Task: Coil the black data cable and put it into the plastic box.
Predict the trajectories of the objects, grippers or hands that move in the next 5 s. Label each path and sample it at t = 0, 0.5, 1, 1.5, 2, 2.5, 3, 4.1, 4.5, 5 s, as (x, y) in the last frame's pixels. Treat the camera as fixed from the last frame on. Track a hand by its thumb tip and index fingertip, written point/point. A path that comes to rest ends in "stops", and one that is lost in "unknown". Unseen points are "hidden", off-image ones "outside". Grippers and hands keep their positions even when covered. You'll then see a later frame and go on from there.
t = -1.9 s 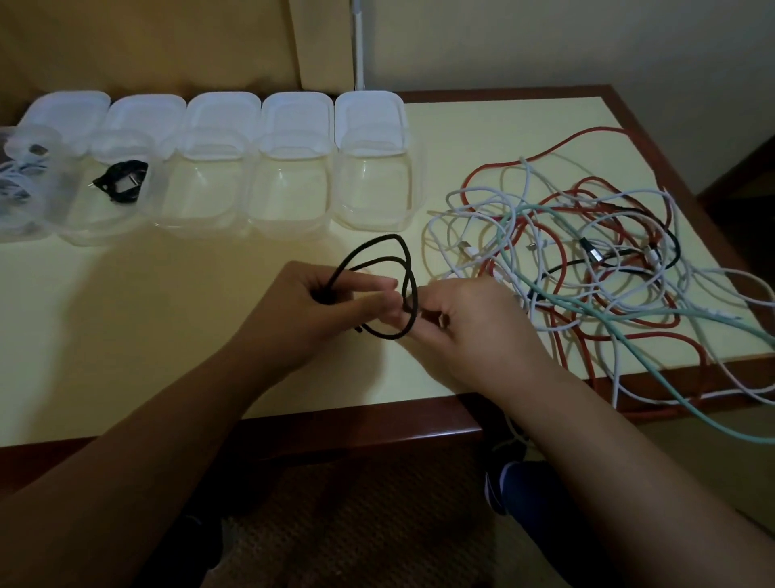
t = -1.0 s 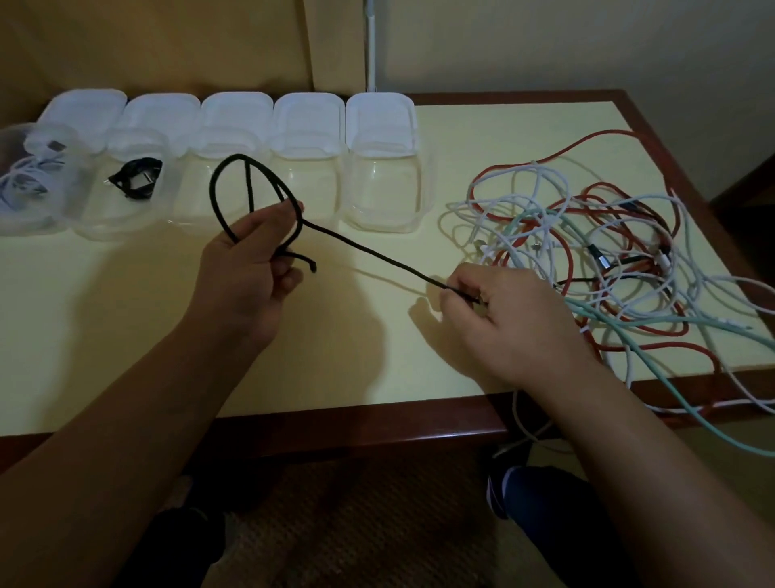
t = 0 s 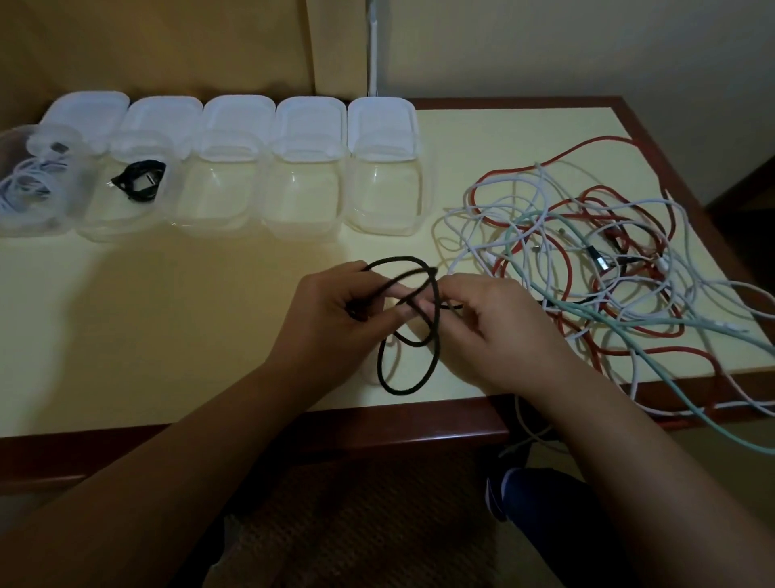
black data cable: (406, 313) (264, 209) (418, 288) (421, 292) (420, 284) (323, 215) (324, 264) (278, 354) (289, 329) (333, 314)
left hand: (412, 304)/(414, 290) (279, 207)/(277, 217) (418, 292)/(424, 270) (430, 307)/(425, 308) (424, 294)/(403, 312) (323, 208)/(334, 225) (329, 263)/(335, 274) (307, 286)/(300, 289) (299, 245)/(302, 305) (350, 282)/(296, 320)
right hand: (424, 302)/(421, 309) (440, 289)/(434, 284) (422, 299)/(428, 313) (433, 304)/(436, 299) (425, 303)/(436, 307) (454, 291)/(451, 275) (423, 321)/(406, 305) (326, 329)/(350, 281) (351, 313)/(380, 331) (366, 270)/(382, 283)

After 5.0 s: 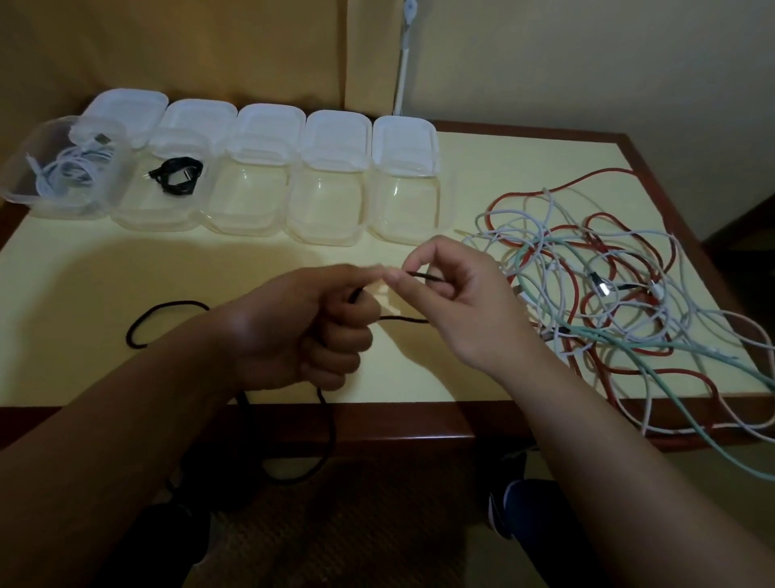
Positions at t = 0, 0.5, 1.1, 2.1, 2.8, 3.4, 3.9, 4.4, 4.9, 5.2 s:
black data cable: (363, 309) (337, 259) (380, 316) (361, 310) (338, 283) (353, 312) (363, 284) (298, 262) (348, 309) (358, 294)
left hand: (383, 280)/(332, 311) (322, 199)/(365, 210) (406, 277)/(386, 352) (377, 261)/(384, 349) (344, 238)/(373, 239) (376, 270)/(364, 355) (336, 222)/(330, 251) (274, 202)/(336, 224) (378, 261)/(339, 338) (363, 251)/(315, 295)
right hand: (396, 272)/(408, 285) (365, 297)/(357, 347) (415, 268)/(404, 288) (397, 278)/(392, 307) (362, 331)/(374, 374) (380, 279)/(410, 310) (368, 283)/(383, 346) (331, 350)/(333, 403) (386, 265)/(392, 314) (375, 274)/(372, 314)

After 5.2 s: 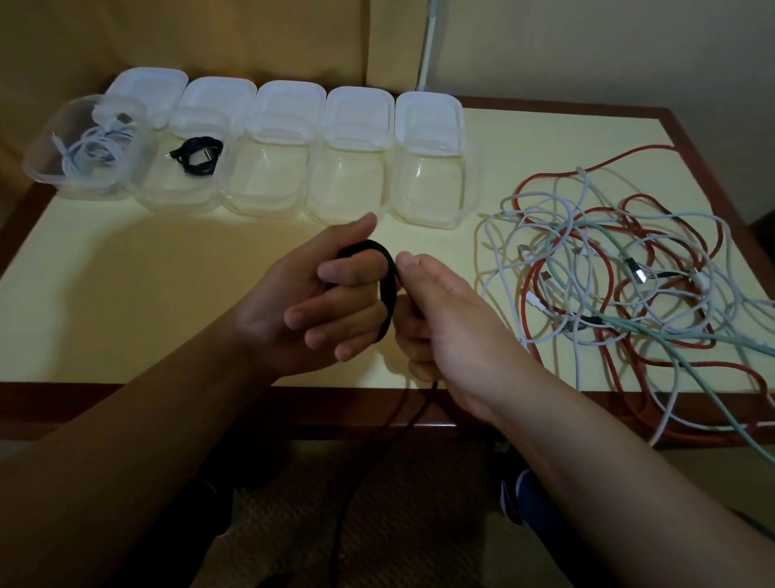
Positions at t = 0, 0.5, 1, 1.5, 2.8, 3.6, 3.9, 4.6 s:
black data cable: (383, 276) (326, 260) (355, 289) (369, 278) (340, 271) (331, 265) (352, 276) (283, 225)
left hand: (389, 231)/(339, 277) (305, 195)/(340, 232) (393, 248)/(342, 301) (367, 268)/(334, 302) (335, 223)/(303, 254) (318, 220)/(292, 249) (343, 222)/(316, 257) (247, 169)/(252, 201)
right hand: (400, 257)/(397, 298) (368, 313)/(372, 363) (386, 251)/(382, 264) (369, 281)/(387, 305) (432, 245)/(422, 315) (420, 265)/(395, 268) (388, 284)/(359, 303) (380, 313)/(388, 310)

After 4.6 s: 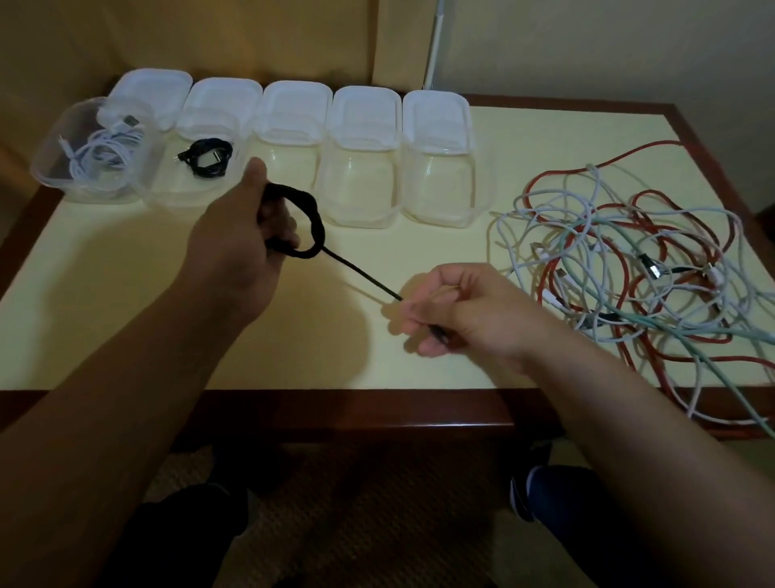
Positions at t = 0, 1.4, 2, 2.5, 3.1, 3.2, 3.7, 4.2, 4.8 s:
black data cable: (303, 225) (451, 230) (453, 271) (404, 315) (403, 326) (404, 328) (402, 323) (395, 332) (406, 320)
left hand: (264, 170)/(271, 202) (457, 317)/(478, 356) (379, 253)/(379, 258) (392, 297)/(406, 311) (410, 323)/(415, 317) (398, 318)/(405, 309) (407, 312)/(404, 276) (398, 277)/(396, 256) (422, 304)/(426, 277)
right hand: (401, 314)/(409, 310) (502, 193)/(495, 244) (478, 226)/(486, 274) (423, 264)/(423, 312) (425, 274)/(426, 295) (420, 278)/(424, 298) (417, 274)/(426, 303) (404, 285)/(416, 323) (416, 259)/(423, 315)

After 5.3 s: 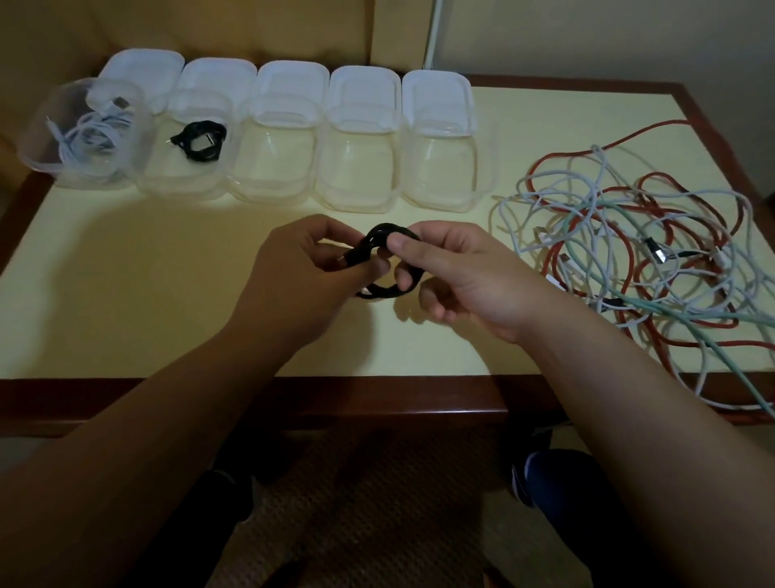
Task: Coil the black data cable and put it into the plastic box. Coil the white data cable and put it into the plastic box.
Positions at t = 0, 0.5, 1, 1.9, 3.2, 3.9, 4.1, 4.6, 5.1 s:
black data cable: (385, 259) (338, 261) (221, 136) (184, 153) stops
white data cable: hidden hidden hidden hidden (530, 316) (464, 224) (452, 255) (430, 247) (481, 270)
left hand: (383, 264)/(365, 248) (311, 232)/(313, 243) (259, 267)/(234, 223) (272, 275)/(238, 221) (556, 410)/(555, 382) (375, 227)/(386, 256) (338, 209)/(365, 206) (354, 220)/(324, 255) (499, 267)/(483, 233)
right hand: (394, 240)/(389, 262) (352, 248)/(344, 235) (223, 117)/(233, 113) (139, 104)/(177, 106) (551, 240)/(543, 246) (576, 236)/(567, 274) (535, 246)/(518, 270) (546, 256)/(571, 291) (495, 280)/(496, 299)

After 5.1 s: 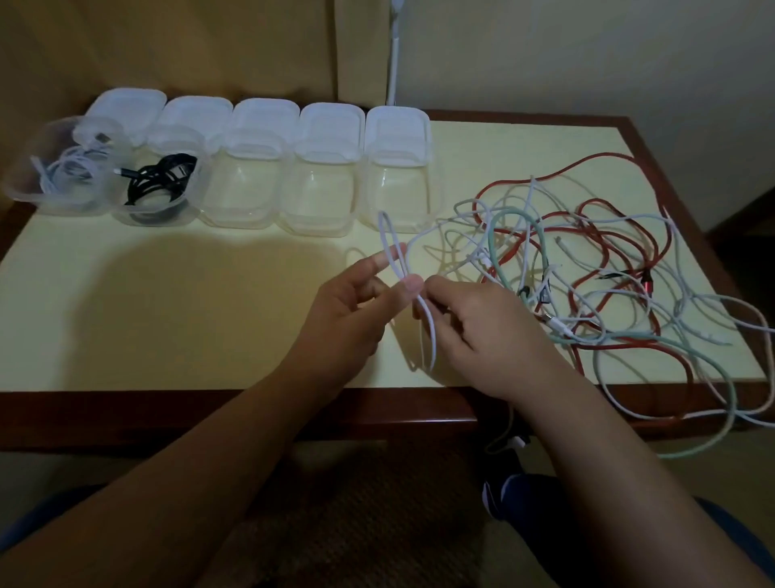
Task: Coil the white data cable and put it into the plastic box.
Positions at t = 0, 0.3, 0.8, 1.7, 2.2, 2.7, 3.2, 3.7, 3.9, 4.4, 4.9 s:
white data cable: (409, 289) (387, 268) (322, 253) (387, 300) (338, 267) (356, 272) (263, 243) (365, 241) (382, 241) (268, 200) (405, 245)
left hand: (421, 286)/(412, 256) (352, 250)/(367, 264) (310, 220)/(325, 228) (418, 310)/(404, 328) (345, 251)/(342, 282) (361, 279)/(354, 283) (266, 240)/(248, 241) (403, 266)/(393, 239) (415, 244)/(417, 234) (297, 187)/(293, 195) (427, 259)/(421, 242)
right hand: (421, 298)/(427, 315) (434, 295)/(445, 310) (448, 286)/(467, 316) (446, 272)/(438, 303) (425, 292)/(412, 295) (410, 261)/(405, 246) (424, 261)/(422, 254) (435, 241)/(420, 231) (428, 247)/(417, 261) (471, 237)/(470, 261) (461, 251)/(449, 249)

